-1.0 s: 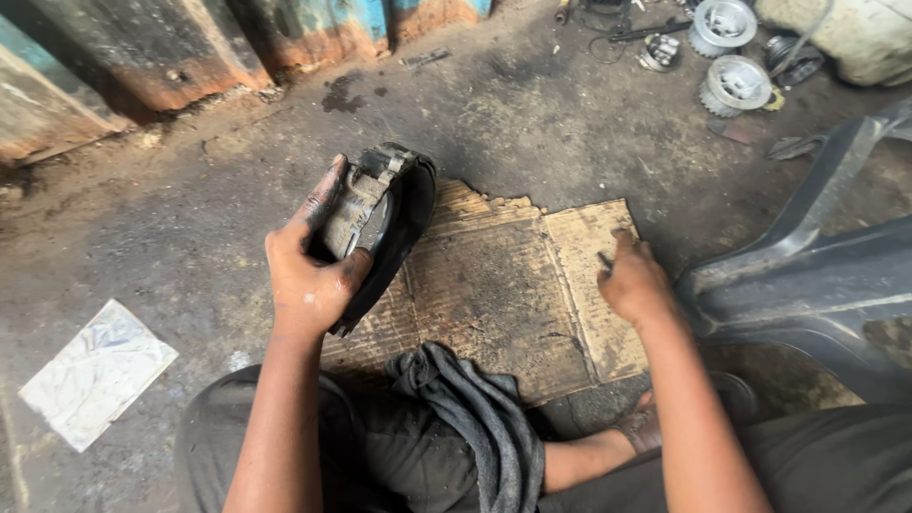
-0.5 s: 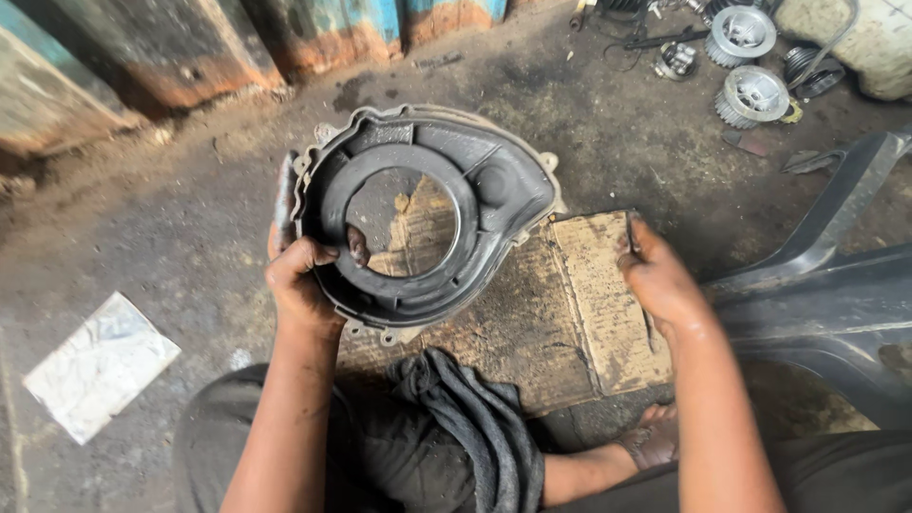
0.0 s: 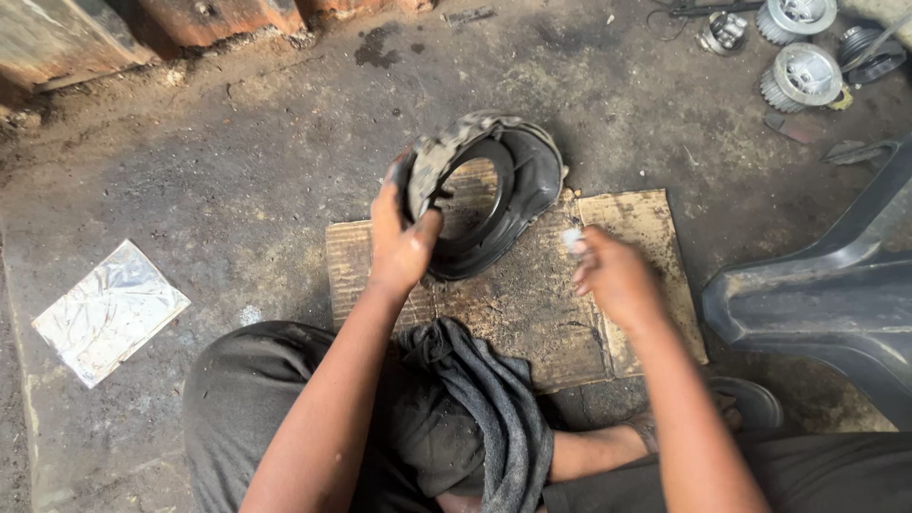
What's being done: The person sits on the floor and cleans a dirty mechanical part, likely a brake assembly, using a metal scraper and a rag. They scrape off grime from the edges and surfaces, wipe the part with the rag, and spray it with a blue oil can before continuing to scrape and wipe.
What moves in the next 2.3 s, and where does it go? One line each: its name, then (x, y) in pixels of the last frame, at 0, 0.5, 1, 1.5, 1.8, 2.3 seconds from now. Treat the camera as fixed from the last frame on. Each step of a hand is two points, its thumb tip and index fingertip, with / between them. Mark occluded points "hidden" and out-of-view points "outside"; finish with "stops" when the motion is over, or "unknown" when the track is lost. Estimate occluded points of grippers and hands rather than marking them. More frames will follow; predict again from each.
dirty black round housing cover: (482, 197) (478, 207) (553, 195) (584, 171) (593, 169) (596, 176)
flat metal scraper: (581, 254) (535, 287) (592, 274) (588, 295) (615, 289) (578, 300)
left hand: (433, 217)/(415, 146) (477, 213)/(413, 156) (508, 245)/(506, 191) (516, 216)/(515, 156) (533, 220)/(531, 166) (541, 226)/(540, 173)
right hand: (588, 262)/(576, 230) (527, 295)/(517, 273) (558, 276)/(561, 272) (552, 275)/(552, 282) (582, 264)/(582, 273) (562, 281)/(551, 281)

